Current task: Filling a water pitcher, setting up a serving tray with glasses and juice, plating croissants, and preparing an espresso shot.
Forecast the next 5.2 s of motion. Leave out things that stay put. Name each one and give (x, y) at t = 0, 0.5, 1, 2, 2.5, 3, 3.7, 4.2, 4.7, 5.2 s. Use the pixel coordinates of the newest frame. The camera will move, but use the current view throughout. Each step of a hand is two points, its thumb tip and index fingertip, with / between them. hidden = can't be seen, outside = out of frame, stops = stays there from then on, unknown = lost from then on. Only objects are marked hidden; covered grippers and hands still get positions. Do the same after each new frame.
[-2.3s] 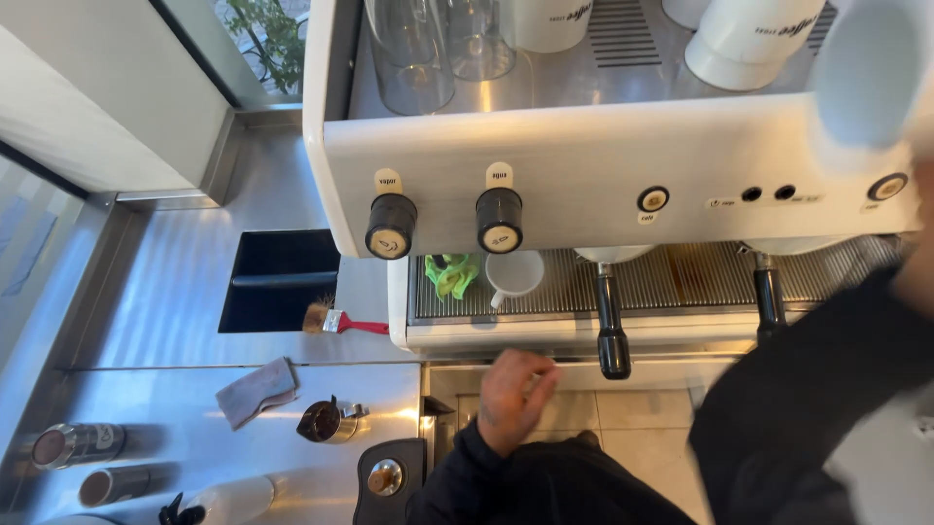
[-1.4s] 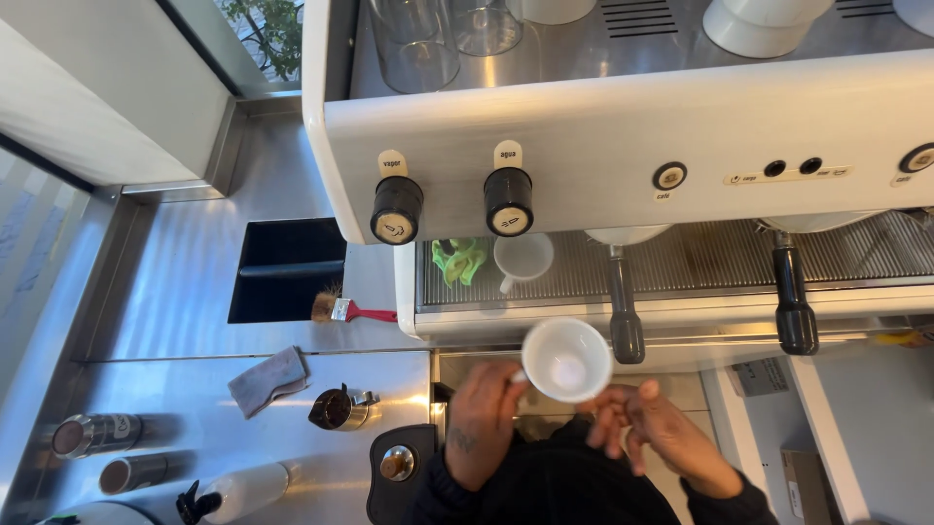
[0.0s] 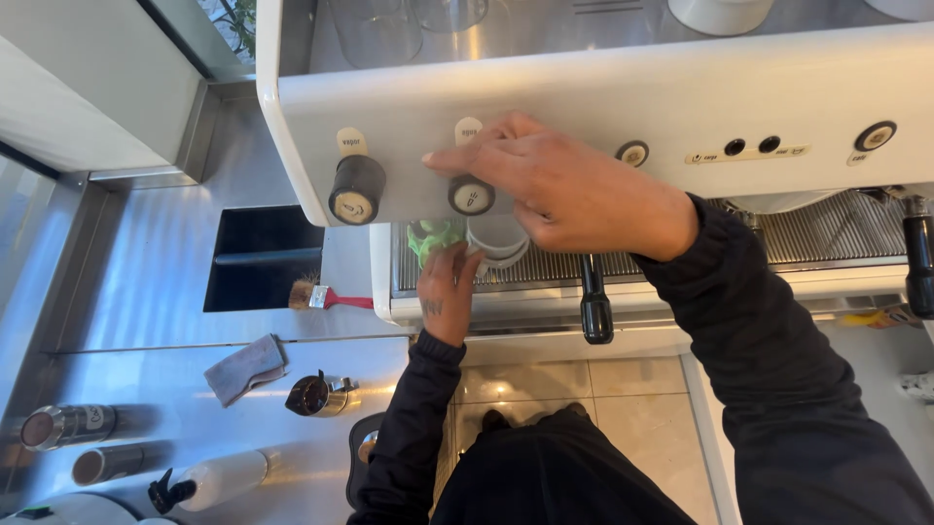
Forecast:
white ceramic cup: (498, 233) (482, 219) stops
black hot water knob: (471, 187) (476, 178) (475, 177) hidden hidden hidden (475, 174) (439, 176) stops
black-handled portafilter: (591, 271) (591, 271) (591, 271) (591, 271) (591, 271) (591, 271) (591, 271) (591, 271) (593, 246) (525, 241)
right hand: (528, 198)/(431, 159) (533, 182)/(438, 124) (529, 171)/(438, 110) (391, 232)/(335, 165) (396, 228)/(343, 166) (399, 224)/(348, 160) (468, 205)/(437, 125) (593, 352)/(550, 373) (611, 244)/(581, 256) (529, 233)/(509, 253)

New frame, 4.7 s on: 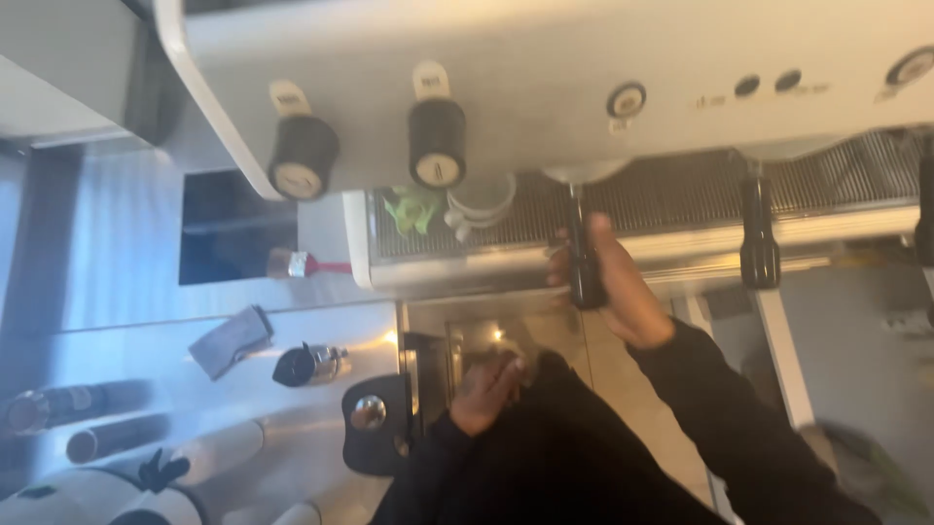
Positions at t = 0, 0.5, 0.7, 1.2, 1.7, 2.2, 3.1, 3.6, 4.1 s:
black-handled portafilter: (581, 236) (496, 228) (490, 223) (494, 238) (344, 309) (13, 158) (64, 83) (66, 62) (50, 50)
small steel pitcher: (306, 365) (306, 365) (306, 365) (306, 365) (306, 365) (306, 365) outside outside outside
left hand: (520, 371)/(523, 388) (502, 375)/(504, 387) (493, 374)/(498, 384) (479, 372)/(486, 382) (443, 385)/(449, 386) (284, 373)/(291, 379) (63, 221)/(9, 176) (73, 229)/(29, 210) (68, 217)/outside
right hand: (608, 228)/(577, 240) (523, 218)/(503, 238) (540, 228)/(506, 241) (504, 262)/(507, 273) (427, 333)/(434, 342) (196, 206)/(206, 211) (204, 135)/(207, 117) (207, 134)/(217, 119) (188, 133)/(200, 120)

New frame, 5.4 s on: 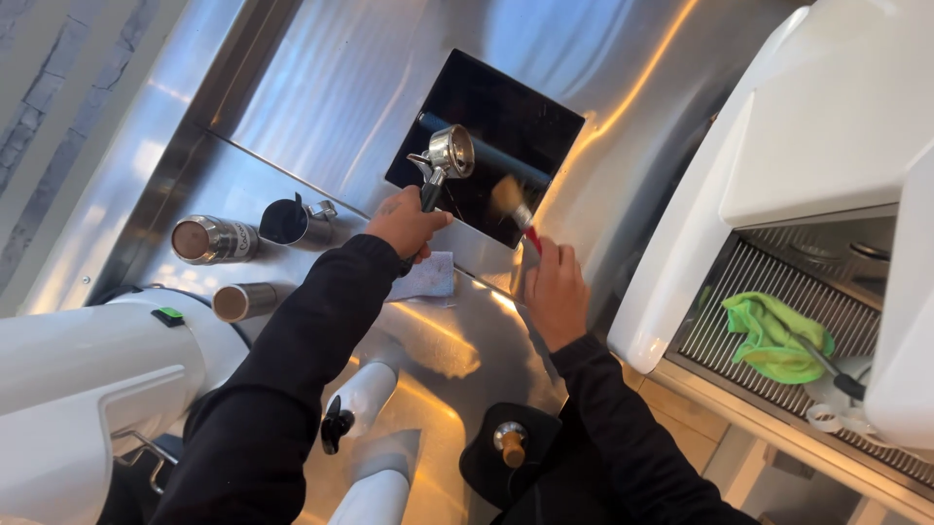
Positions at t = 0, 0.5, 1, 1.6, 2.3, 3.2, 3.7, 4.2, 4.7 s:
black-handled portafilter: (439, 172) (448, 179) (448, 182) (450, 169) (444, 171) (393, 191) (408, 154) (403, 197) (399, 207)
red-handled brush: (522, 219) (486, 188) (489, 180) (496, 172) (485, 168) (572, 320) stops
pale purple-grey cloth: (425, 276) (425, 276) (425, 276) (425, 276) (425, 276) (424, 153) (427, 173) (427, 159) (444, 184)
left hand: (451, 214)/(426, 217) (451, 223)/(425, 215) (447, 224)/(423, 225) (442, 228)/(426, 193) (437, 229)/(421, 207) (405, 233)/(389, 237) (402, 215)/(385, 197) (395, 236)/(381, 225) (392, 244)/(376, 227)
right hand: (537, 266)/(543, 241) (515, 213)/(508, 199) (498, 196)/(506, 226) (506, 192)/(510, 194) (505, 195)/(508, 196) (467, 178)/(443, 161) (434, 176)/(428, 152) (430, 164)/(422, 145) (451, 187)/(454, 193)

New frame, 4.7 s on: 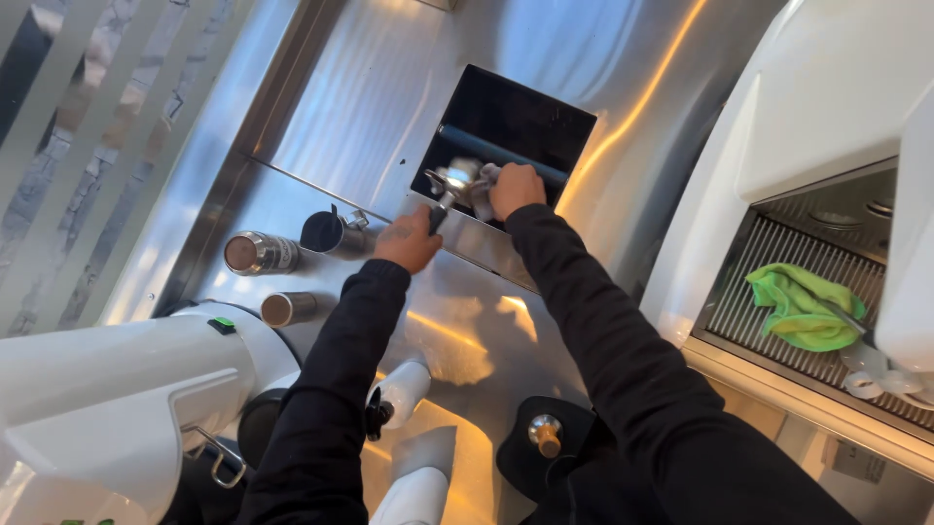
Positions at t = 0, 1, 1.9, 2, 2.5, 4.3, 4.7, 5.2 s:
black-handled portafilter: (450, 195) outside outside outside (261, 457) (274, 451) (258, 450) (238, 449)
pale purple-grey cloth: (483, 190) (543, 353) stops
white coffee bag: (412, 499) (337, 519) outside stops
white spray bottle with black nozzle: (398, 394) (398, 394) outside outside outside stops
left hand: (438, 231)/(424, 213) outside outside outside (307, 474)/(307, 475) (243, 445)/(271, 437) (236, 424)/(266, 422) (244, 462)/(272, 448)
right hand: (500, 184)/(501, 190) outside/(364, 489) outside/(330, 501) outside (341, 407)/(308, 373) outside outside outside

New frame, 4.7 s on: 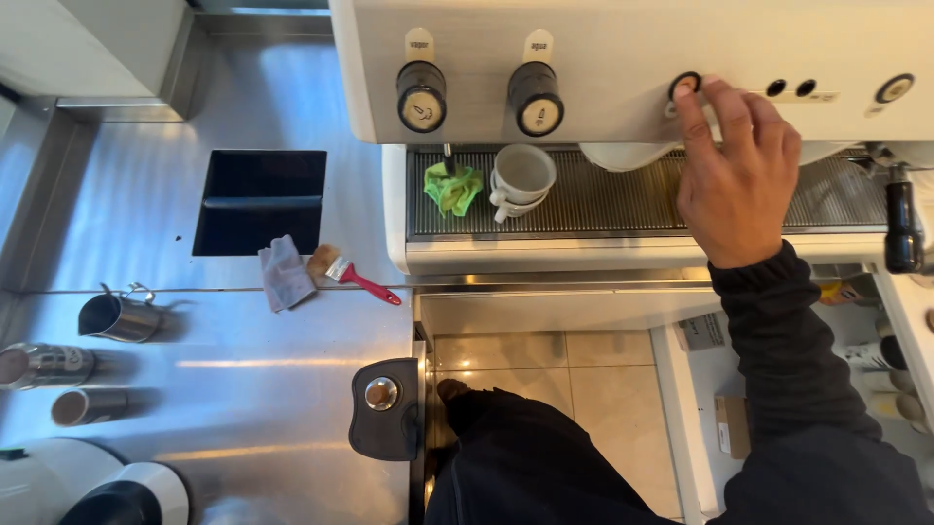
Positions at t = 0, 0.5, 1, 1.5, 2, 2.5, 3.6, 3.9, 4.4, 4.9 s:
black-handled portafilter: outside outside (36, 508) (68, 491) (109, 454) (123, 422) (111, 414) (98, 444) outside outside
steel tamper with wooden handle: (379, 394) (379, 394) (379, 394) (379, 394) (379, 394) (424, 339) (419, 338) (406, 340) (241, 457) (253, 487)
left hand: outside/(71, 511) outside (59, 517)/(105, 494) (83, 495)/(125, 474) (122, 465)/(163, 451) (124, 432)/(170, 426) (115, 424)/(163, 419) (115, 453)/(163, 447) outside outside
right hand: (700, 144)/(684, 101) (725, 149)/(705, 103) (728, 117)/(733, 96) (744, 116)/(746, 103) (452, 384)/(419, 331) (422, 363)/(416, 328) (409, 355)/(411, 335) (394, 357)/(399, 339) (202, 509)/(208, 480) outside/(215, 517)

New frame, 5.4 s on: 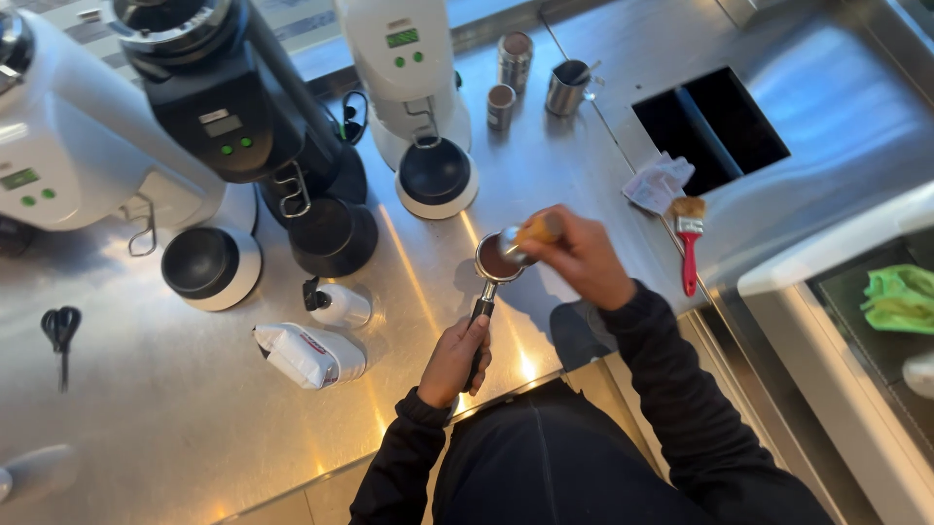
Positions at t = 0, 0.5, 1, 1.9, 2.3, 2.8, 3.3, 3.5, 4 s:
black-handled portafilter: (489, 289) (585, 308) (783, 454) outside outside outside outside outside outside
steel tamper with wooden handle: (527, 238) (649, 309) (624, 292) (624, 292) (624, 292) (624, 292) (624, 292) (624, 292) hidden
left hand: (481, 315)/(485, 345) (572, 341)/(569, 373) (770, 474)/(768, 508) (856, 332)/(787, 357) outside/(866, 367) outside outside outside (903, 288)/(925, 267)
right hand: (527, 251)/(532, 233) (651, 314)/(664, 307) (750, 468)/(727, 450) outside outside outside outside outside outside

